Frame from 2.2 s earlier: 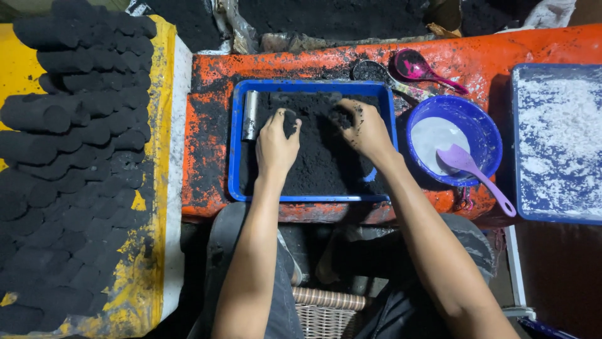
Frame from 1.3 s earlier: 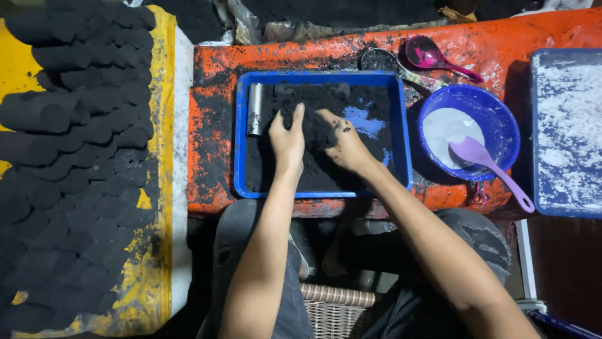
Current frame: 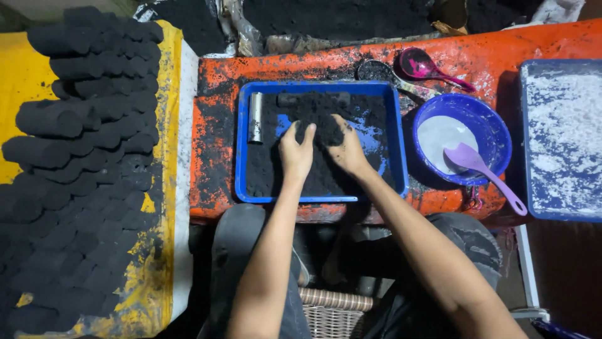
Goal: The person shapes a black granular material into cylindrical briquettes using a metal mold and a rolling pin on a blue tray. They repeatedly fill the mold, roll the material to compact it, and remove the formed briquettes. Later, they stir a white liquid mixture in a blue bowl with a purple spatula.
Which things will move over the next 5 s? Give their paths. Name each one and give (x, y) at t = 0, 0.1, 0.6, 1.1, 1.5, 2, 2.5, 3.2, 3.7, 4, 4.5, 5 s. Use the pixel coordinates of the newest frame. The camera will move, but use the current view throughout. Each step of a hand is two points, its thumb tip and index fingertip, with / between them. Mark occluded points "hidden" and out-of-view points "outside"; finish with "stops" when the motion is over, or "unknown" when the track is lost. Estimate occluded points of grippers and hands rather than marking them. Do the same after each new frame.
left hand: (312, 125)/(301, 120) (305, 122)/(296, 118) (305, 128)/(304, 132) (294, 121)/(299, 132) (297, 117)/(296, 142) (308, 125)/(308, 129) (295, 117)/(289, 137) (305, 121)/(285, 131) (295, 118)/(301, 130) (282, 114)/(302, 141) (306, 123)/(307, 130) (304, 125)/(301, 132)
right hand: (322, 141)/(320, 116) (325, 135)/(323, 112) (343, 133)/(341, 119) (344, 130)/(339, 116) (331, 126)/(341, 134) (340, 136)/(334, 129) (316, 189)/(322, 125) (324, 140)/(320, 116) (325, 116)/(326, 106) (323, 114)/(322, 118) (340, 133)/(336, 125) (337, 129)/(335, 121)

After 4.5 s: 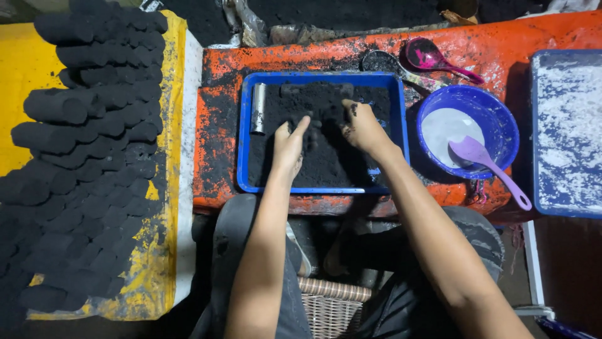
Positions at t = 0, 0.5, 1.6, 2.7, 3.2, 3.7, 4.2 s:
heap of black granular material: (322, 134) (321, 133) (312, 133) (313, 133) (313, 132) (314, 126) (309, 130)
left hand: (307, 114)/(308, 121) (306, 116)/(303, 123) (315, 184)/(284, 140) (294, 176)/(292, 166) (300, 144)/(293, 116) (317, 148)/(298, 119) (288, 158)/(285, 137)
right hand: (342, 124)/(338, 116) (338, 120)/(337, 112) (334, 180)/(325, 124) (335, 181)/(331, 150) (333, 146)/(331, 108) (311, 155)/(314, 108) (309, 173)/(323, 117)

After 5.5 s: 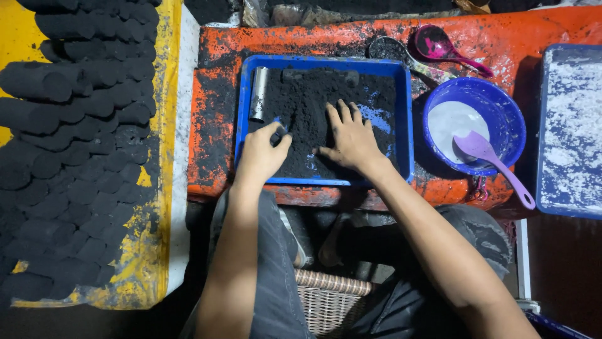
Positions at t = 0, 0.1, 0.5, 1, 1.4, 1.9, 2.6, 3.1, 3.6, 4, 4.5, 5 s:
heap of black granular material: (312, 119) (313, 118) (319, 113) (318, 120) (321, 120) (319, 110) (323, 117) (321, 119) (323, 120) (322, 121) (326, 119) (327, 114)
left hand: (289, 139)/(290, 137) (294, 133)/(297, 134) (320, 129)/(326, 128) (295, 115)/(296, 128) (304, 122)/(301, 119) (326, 122)/(308, 97) (301, 106)/(301, 109) (301, 106)/(300, 105) (316, 112)/(311, 125) (310, 108)/(304, 132) (321, 117)/(293, 91) (326, 111)/(318, 95)
right hand: (321, 151)/(328, 106) (325, 149)/(328, 105) (331, 135)/(321, 118) (336, 112)/(331, 114) (336, 106)/(327, 96) (313, 141)/(324, 96) (338, 103)/(342, 111) (338, 106)/(337, 97) (330, 109)/(338, 115) (340, 105)/(351, 119) (337, 153)/(354, 87) (330, 118)/(330, 98)

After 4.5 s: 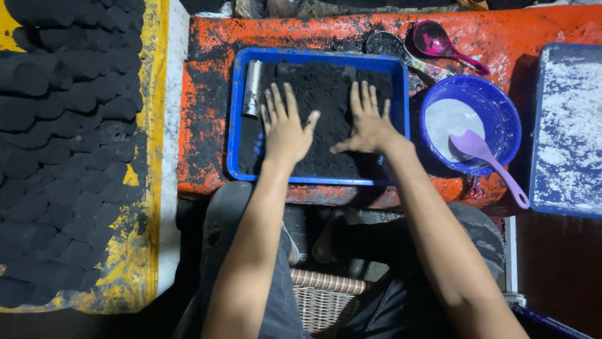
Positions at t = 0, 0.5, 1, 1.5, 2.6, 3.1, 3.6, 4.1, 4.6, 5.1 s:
heap of black granular material: (322, 115) (326, 110) (327, 114) (325, 116) (336, 104) (339, 106) (350, 112) (300, 145) stops
left hand: (316, 113)/(288, 85) (321, 107)/(313, 91) (309, 94)/(309, 113) (310, 102)/(308, 110) (313, 91)/(310, 81) (297, 90)/(294, 80) (349, 136)/(345, 92) (351, 134)/(341, 97) (348, 130)/(340, 95) (345, 130)/(342, 96)
right hand: (332, 150)/(351, 83) (325, 114)/(326, 93) (329, 111)/(341, 121) (346, 98)/(348, 107) (335, 97)/(337, 69) (347, 106)/(334, 80) (358, 102)/(360, 95) (458, 134)/(458, 124) (462, 135)/(459, 120) (496, 124)/(503, 113)

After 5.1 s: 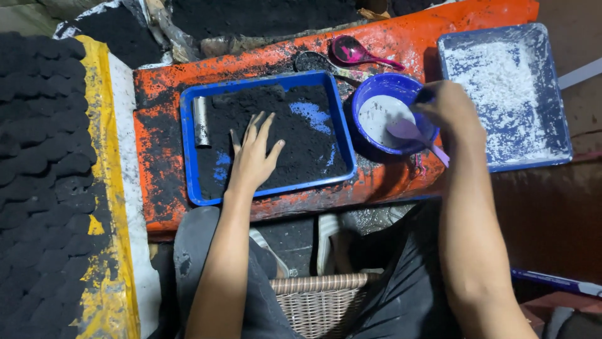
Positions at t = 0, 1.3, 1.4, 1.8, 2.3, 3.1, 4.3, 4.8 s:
round blue plastic bowl: (396, 113) (284, 122) (273, 123) (274, 123) (284, 126) (284, 129) (300, 138) (297, 137)
purple plastic spatula: (418, 137) (418, 137) (418, 137) (308, 138) (325, 119) (318, 120) (297, 133) (309, 145)
left hand: (284, 142)/(274, 113) (258, 133)/(250, 124) (252, 141)/(241, 132) (256, 146)/(240, 139) (263, 144)/(246, 135) (269, 148)/(252, 132) (277, 152)/(265, 145) (269, 157)/(256, 142)
right hand: (411, 110)/(415, 100) (323, 118)/(331, 104) (320, 123)/(338, 110) (314, 141)/(318, 139) (331, 132)/(331, 117) (317, 123)/(318, 119) (299, 136)/(292, 128) (296, 153)/(291, 148)

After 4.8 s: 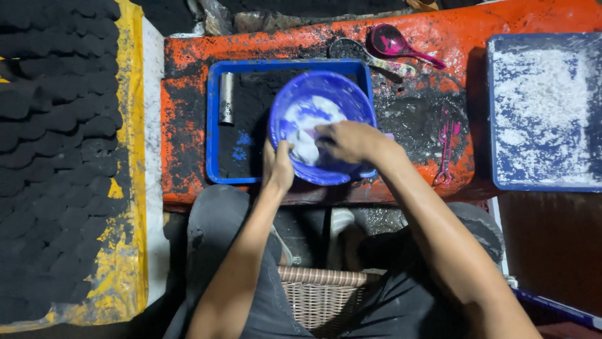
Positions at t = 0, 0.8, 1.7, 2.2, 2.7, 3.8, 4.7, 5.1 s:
round blue plastic bowl: (323, 127) (309, 125) (317, 134) (314, 127) (322, 114) (314, 116) (316, 104) (316, 108)
purple plastic spatula: (334, 137) (351, 118) (358, 149) (336, 151) (338, 124) (361, 113) (344, 90) (344, 90)
left hand: (292, 145)/(279, 127) (282, 149)/(270, 112) (291, 154)/(275, 115) (288, 149)/(271, 113) (293, 127)/(272, 105) (289, 135)/(270, 108) (277, 125)/(267, 108) (279, 127)/(272, 115)
right hand: (320, 144)/(315, 138) (350, 117)/(349, 114) (346, 155)/(347, 154) (329, 157)/(328, 157) (328, 127)/(319, 112) (353, 112)/(358, 107) (399, 75)/(406, 64) (525, 72)/(539, 65)

